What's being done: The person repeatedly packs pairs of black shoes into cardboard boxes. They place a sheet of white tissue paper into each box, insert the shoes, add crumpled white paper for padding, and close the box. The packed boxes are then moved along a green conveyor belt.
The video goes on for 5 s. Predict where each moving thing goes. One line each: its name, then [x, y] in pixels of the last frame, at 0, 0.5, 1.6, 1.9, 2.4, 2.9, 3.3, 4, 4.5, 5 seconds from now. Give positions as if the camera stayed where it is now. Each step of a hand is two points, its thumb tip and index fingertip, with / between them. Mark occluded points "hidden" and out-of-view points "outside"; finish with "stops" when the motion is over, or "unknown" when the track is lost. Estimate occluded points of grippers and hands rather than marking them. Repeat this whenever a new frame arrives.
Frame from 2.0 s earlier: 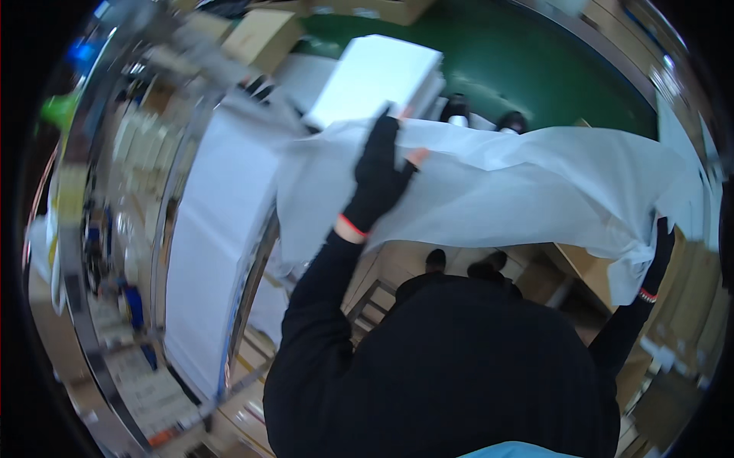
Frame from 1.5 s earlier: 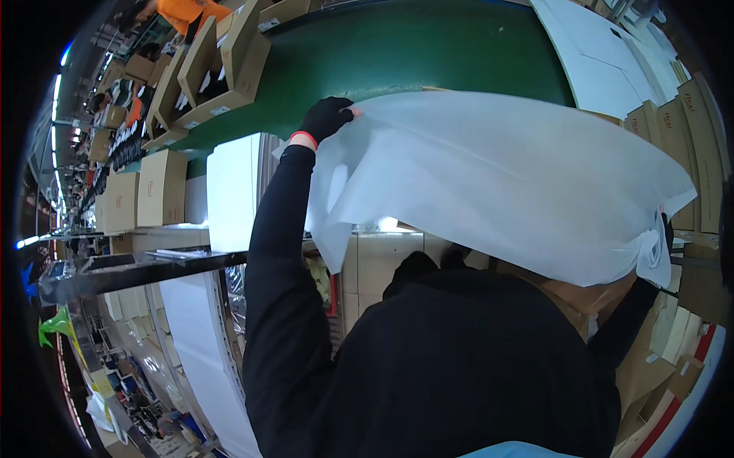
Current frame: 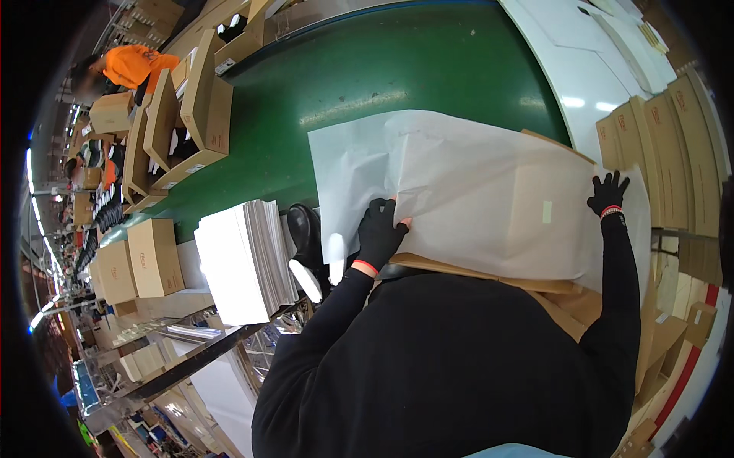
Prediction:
white tissue paper sheet: [476, 195] [482, 188] [487, 199] [485, 202] [510, 208] [510, 208] [510, 208] [524, 202] stops
cardboard shoe box: [505, 212] [505, 212] [505, 212] [505, 212] [505, 212] [505, 212] [505, 212] [505, 212] [534, 205] [534, 207]
black ankle boot: [304, 246] [304, 246] [304, 246] [304, 246] [309, 246] [313, 272] [498, 210] [462, 174] stops
left hand: [409, 222]/[394, 195] [418, 232]/[403, 205] [437, 241]/[419, 206] [340, 260]/[309, 221] [342, 282]/[311, 273] [245, 260]/[261, 256] [424, 215]/[411, 190] [433, 235]/[428, 207] [382, 191]/[373, 181] [386, 177]/[380, 171]
right hand: [589, 196]/[596, 171] [478, 202]/[474, 157] [440, 121]/[449, 129] [482, 175]/[486, 173] [438, 231]/[438, 225] [425, 251]/[420, 191] [513, 200]/[494, 193] [480, 170]/[460, 175] [470, 274]/[465, 259] [464, 277]/[462, 258]

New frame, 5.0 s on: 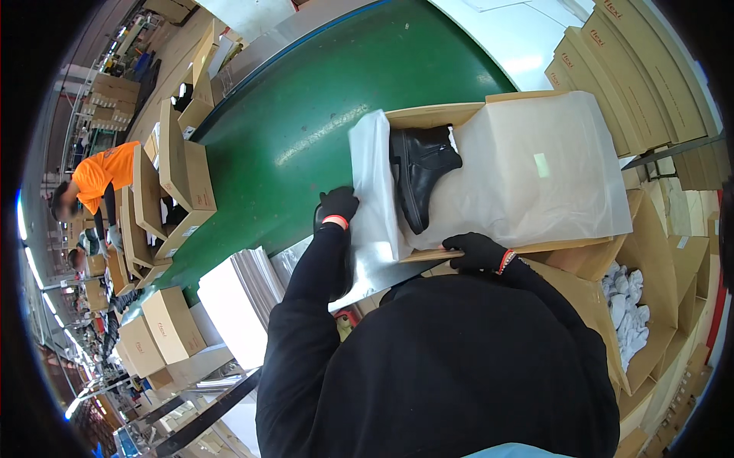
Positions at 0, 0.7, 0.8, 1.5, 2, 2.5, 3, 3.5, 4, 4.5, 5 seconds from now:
white tissue paper sheet: [493, 177] [517, 173] [516, 171] [478, 189] [478, 189] [545, 175] [533, 179] [529, 185] [507, 159] [464, 168] [463, 187]
cardboard shoe box: [499, 177] [502, 177] [500, 176] [499, 174] [499, 174] [499, 174] [497, 180] [495, 181] [513, 182] [513, 182] [506, 179]
black ankle boot: [342, 263] [342, 263] [342, 263] [342, 263] [342, 263] [342, 263] [343, 248] [423, 209] [478, 211] hidden hidden
stiff white paper sheet: [235, 311] [235, 311] [235, 311] [245, 315] [229, 242] [450, 179] [466, 181] [466, 181] [466, 181] hidden hidden
left hand: [357, 192]/[351, 188] [451, 248]/[445, 229] [451, 249]/[445, 232] [234, 315]/[222, 328] [212, 265]/[201, 252] [429, 186]/[408, 155] [363, 254]/[337, 215] [403, 220]/[390, 185] [470, 191]/[457, 167] [475, 211]/[473, 172] [444, 133]/[435, 114]
right hand: [452, 267]/[445, 249] [475, 191]/[474, 160] [471, 190]/[469, 157] [479, 196]/[468, 165] [477, 194]/[474, 159] [550, 219]/[564, 192] [577, 197]/[599, 180] [577, 204]/[590, 196] [511, 203]/[507, 187] [448, 253]/[451, 218] [504, 248]/[511, 222]

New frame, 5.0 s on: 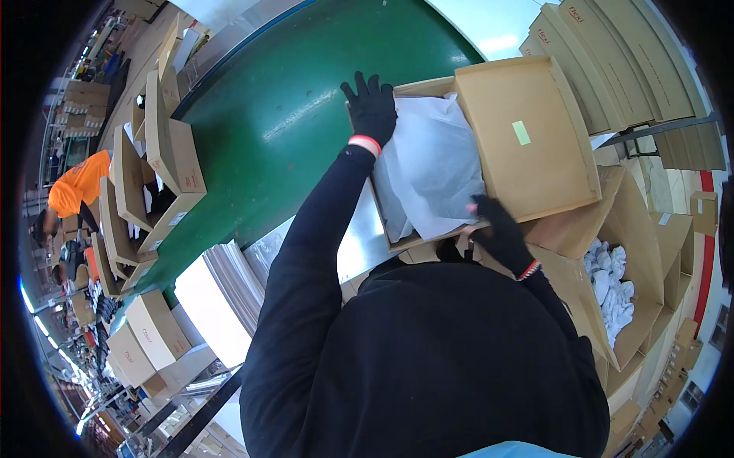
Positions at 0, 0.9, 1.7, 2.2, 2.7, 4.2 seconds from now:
cardboard shoe box: [476, 155] [421, 155] [557, 108] [601, 93] [585, 92] [585, 92]
left hand: [407, 112]/[397, 93] [389, 195]/[373, 176] [523, 136]/[484, 106] [562, 110]/[550, 102] [379, 125]/[377, 121] [226, 142]/[282, 91]
right hand: [478, 226]/[483, 199] [478, 162]/[480, 149] [602, 191]/[617, 178] [606, 222]/[613, 208] [540, 153]/[533, 140] [462, 199]/[457, 184]

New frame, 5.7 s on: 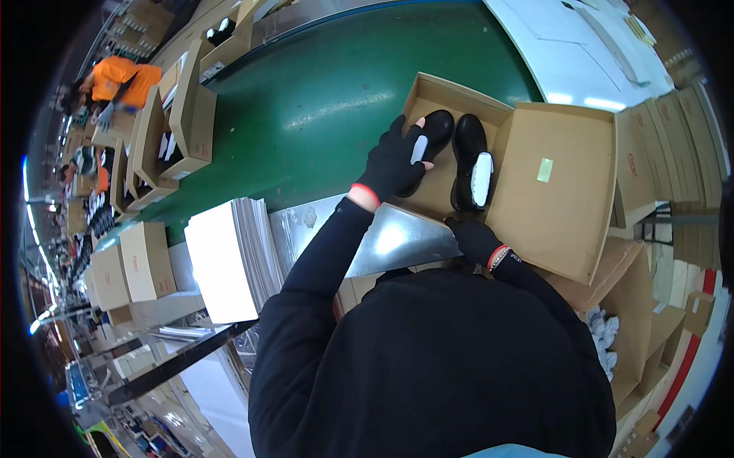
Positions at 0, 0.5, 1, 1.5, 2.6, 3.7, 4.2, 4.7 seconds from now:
cardboard shoe box: [505, 172] [505, 179] [504, 179] [481, 175] [500, 178] stops
black ankle boot: [424, 147] [446, 142] [331, 127] [301, 231] stops
black ankle boot: [471, 164] [484, 159] [355, 182] [337, 222] stops
white tissue paper sheet: [224, 395] [224, 395] [224, 395] [224, 395] [241, 426] [265, 350] [349, 224] [453, 176]
left hand: [422, 158]/[420, 119] [482, 176]/[468, 144] [307, 203]/[294, 170] [244, 310]/[247, 305] [209, 373]/[204, 364] [205, 397]/[214, 383] [220, 424]/[223, 427] [284, 361]/[219, 301]
right hand: [457, 236]/[448, 221] [447, 229]/[442, 218] [459, 240]/[455, 227] [433, 232]/[425, 220] [397, 206]/[393, 215] [357, 203]/[348, 190] [443, 109]/[435, 91] [603, 110]/[593, 91]

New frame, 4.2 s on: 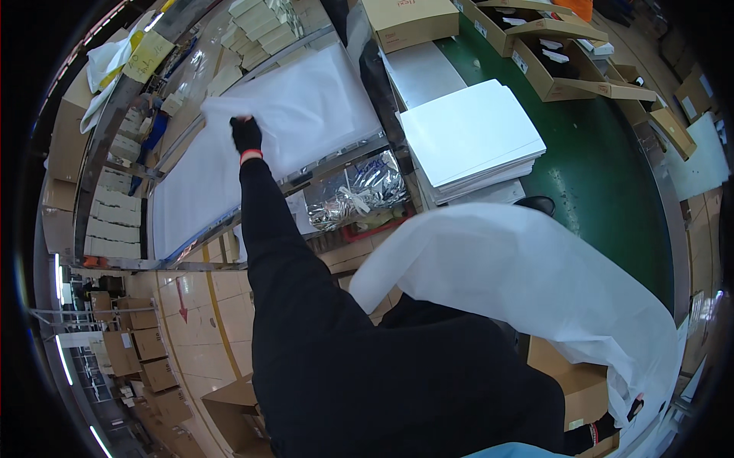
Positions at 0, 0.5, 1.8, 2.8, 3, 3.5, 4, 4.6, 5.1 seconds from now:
cardboard shoe box: [573, 384] [573, 384] [573, 384] [573, 384] [573, 384] [573, 384] [558, 404] [542, 398] [533, 399]
white tissue paper sheet: [533, 275] [561, 349] [559, 385] [553, 377] [550, 374] [559, 374] [557, 389] [553, 387] [548, 377]
left hand: [234, 123]/[229, 127] [518, 314]/[558, 214] [576, 297]/[593, 270] [551, 320]/[571, 306] [556, 323]/[573, 309] [545, 324]/[560, 314] [549, 333]/[559, 321] [539, 334]/[546, 326] [469, 234]/[504, 201]
right hand: [627, 352]/[635, 342] [612, 448]/[621, 439] outside [549, 435]/[562, 435] [580, 423]/[587, 424] [600, 344]/[616, 343] [532, 387]/[571, 362] [521, 368]/[555, 358] [508, 369]/[553, 355]

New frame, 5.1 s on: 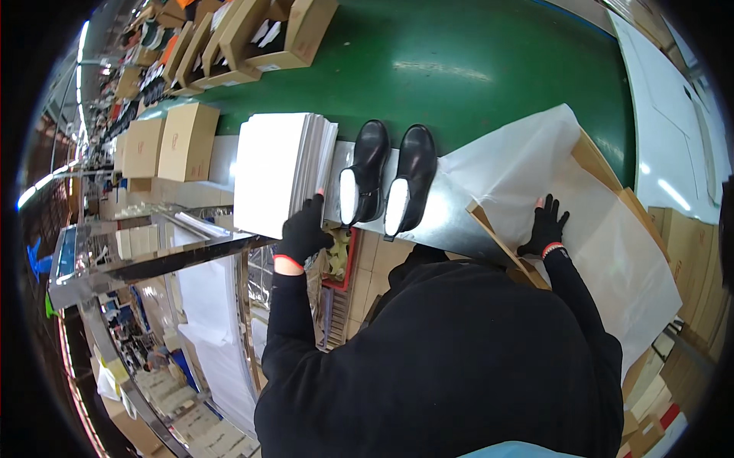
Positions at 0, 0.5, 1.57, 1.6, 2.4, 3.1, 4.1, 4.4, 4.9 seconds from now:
black ankle boot: [365, 172] [332, 181] [547, 181] [548, 183] [594, 206] [594, 206] [594, 206] hidden hidden
white tissue paper sheet: [562, 218] [565, 223] [586, 250] [584, 250] [592, 251] [583, 241] [578, 243] [575, 231] [575, 236]
left hand: [338, 232]/[325, 186] [273, 149]/[298, 146] [483, 229]/[495, 204] [482, 226]/[491, 205] [480, 141]/[476, 121] [527, 220]/[555, 197] [519, 192]/[527, 177] [521, 275]/[537, 270] [512, 274]/[525, 253]
right hand: [520, 253]/[543, 198] [520, 205]/[533, 167] [555, 179]/[541, 173] [553, 181]/[539, 176] [643, 225]/[657, 213] [562, 218]/[581, 192] [496, 265]/[493, 249] [572, 235]/[558, 219] [540, 235]/[562, 189]

